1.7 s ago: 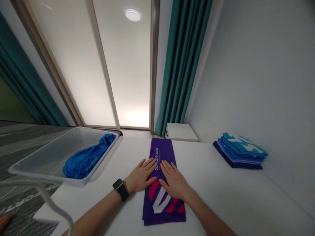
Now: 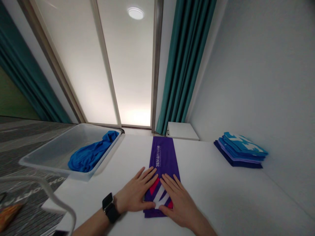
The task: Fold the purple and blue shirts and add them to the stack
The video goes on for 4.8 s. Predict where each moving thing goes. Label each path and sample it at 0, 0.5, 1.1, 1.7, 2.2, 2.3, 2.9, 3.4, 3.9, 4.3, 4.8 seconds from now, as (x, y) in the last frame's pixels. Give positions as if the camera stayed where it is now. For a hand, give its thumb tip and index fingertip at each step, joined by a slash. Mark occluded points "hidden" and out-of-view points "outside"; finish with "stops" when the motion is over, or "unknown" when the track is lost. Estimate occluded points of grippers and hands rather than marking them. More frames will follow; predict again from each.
purple printed shirt: (164, 174) (165, 173) (164, 168) (164, 167) (164, 180) (164, 178) (163, 170) (164, 176) stops
left hand: (155, 207)/(160, 176) (156, 203)/(157, 209) (158, 202)/(161, 195) (157, 189)/(158, 191) (157, 200)/(153, 209) (157, 192)/(155, 199) (155, 163)/(154, 164) (153, 174)/(153, 167) (154, 173)/(154, 168) (152, 178)/(153, 178) (148, 175)/(149, 178)
right hand: (161, 210)/(159, 181) (162, 212)/(162, 213) (167, 196)/(164, 199) (172, 197)/(167, 192) (174, 203)/(172, 206) (173, 193)/(170, 196) (168, 165)/(164, 164) (168, 171)/(164, 171) (168, 173)/(165, 170) (167, 172)/(164, 169) (168, 168)/(166, 170)

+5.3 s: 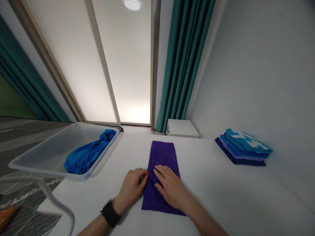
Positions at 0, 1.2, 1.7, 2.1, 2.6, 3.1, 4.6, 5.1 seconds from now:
purple printed shirt: (163, 177) (164, 164) stops
left hand: (148, 176)/(150, 178) (149, 176)/(152, 185) (152, 194)/(157, 194) (147, 207)/(159, 189) (149, 181)/(154, 166) (157, 174)/(160, 162) (152, 165)/(155, 155) (152, 164)/(155, 156)
right hand: (156, 183)/(152, 171) (157, 171)/(155, 159) (157, 172)/(154, 159) (157, 172)/(155, 159) (158, 170)/(155, 158) (163, 174)/(161, 162) (176, 163)/(173, 156) (178, 163)/(173, 158)

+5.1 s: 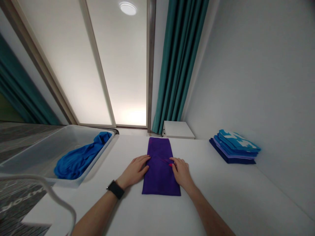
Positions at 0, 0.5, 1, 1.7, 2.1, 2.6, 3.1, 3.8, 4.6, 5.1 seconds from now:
left hand: (148, 166)/(152, 158) (158, 176)/(161, 163) (157, 179)/(158, 165) (149, 165)/(151, 157) (154, 162)/(159, 154) (150, 154)/(152, 147) (150, 171)/(156, 158) (148, 178)/(154, 172) (159, 199)/(159, 193) (159, 190)/(160, 190)
right hand: (174, 164)/(170, 160) (169, 171)/(162, 161) (161, 175)/(162, 162) (162, 174)/(160, 162) (156, 179)/(156, 165) (156, 180)/(156, 165) (165, 174)/(162, 161) (166, 177)/(162, 176) (162, 190)/(162, 192) (162, 192)/(160, 188)

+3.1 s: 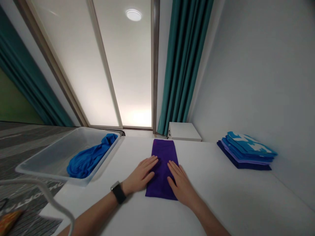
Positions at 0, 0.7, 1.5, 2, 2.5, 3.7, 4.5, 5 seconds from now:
purple printed shirt: (164, 169) (164, 169) (165, 168) (165, 167) (164, 175) (167, 182) (165, 186) (164, 186)
left hand: (154, 173)/(160, 160) (152, 180)/(158, 175) (163, 203)/(163, 196) (163, 193)/(164, 193) (146, 180)/(157, 172) (151, 196)/(152, 177) (146, 192)/(150, 187) (147, 171)/(149, 166)
right hand: (169, 176)/(167, 163) (170, 180)/(166, 178) (166, 193)/(167, 195) (166, 195)/(164, 190) (172, 203)/(167, 202) (164, 168)/(165, 166) (166, 165)/(166, 168) (165, 166)/(166, 168)

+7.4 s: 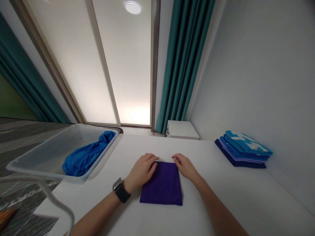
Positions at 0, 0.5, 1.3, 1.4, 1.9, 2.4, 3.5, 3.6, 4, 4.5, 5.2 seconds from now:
purple printed shirt: (162, 183) (157, 172) (148, 161) (148, 161) (149, 161) (148, 161) (161, 166) stops
left hand: (157, 164)/(160, 161) (169, 177)/(169, 162) (160, 167)/(159, 152) (160, 167)/(159, 152) (161, 167)/(159, 152) (142, 155)/(143, 147) (144, 167)/(145, 173) (144, 164)/(146, 169) (144, 175)/(148, 170) (147, 174)/(150, 172) (150, 168)/(149, 170)
right hand: (175, 159)/(172, 159) (177, 158)/(173, 158) (163, 170)/(163, 172) (164, 171)/(163, 173) (168, 175)/(163, 178) (165, 173)/(164, 177) (171, 162)/(167, 160) (164, 166)/(161, 161) (158, 180)/(157, 168) (160, 173)/(160, 176) (154, 179)/(155, 171)

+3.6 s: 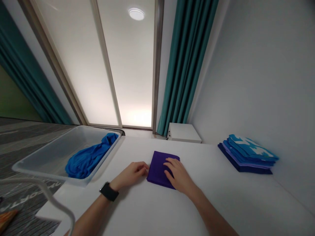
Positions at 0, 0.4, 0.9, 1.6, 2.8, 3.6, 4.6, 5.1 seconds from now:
left hand: (147, 168)/(149, 172) (147, 179)/(151, 173) (150, 178)/(152, 176) (152, 171)/(152, 174) (151, 173)/(156, 174) (147, 181)/(153, 179) (149, 175)/(149, 179) (158, 184)/(160, 186)
right hand: (167, 170)/(164, 165) (161, 185)/(160, 172) (163, 177)/(163, 180) (156, 183)/(158, 175) (161, 184)/(158, 175) (164, 180)/(160, 180) (174, 182)/(171, 183) (176, 183)/(173, 184)

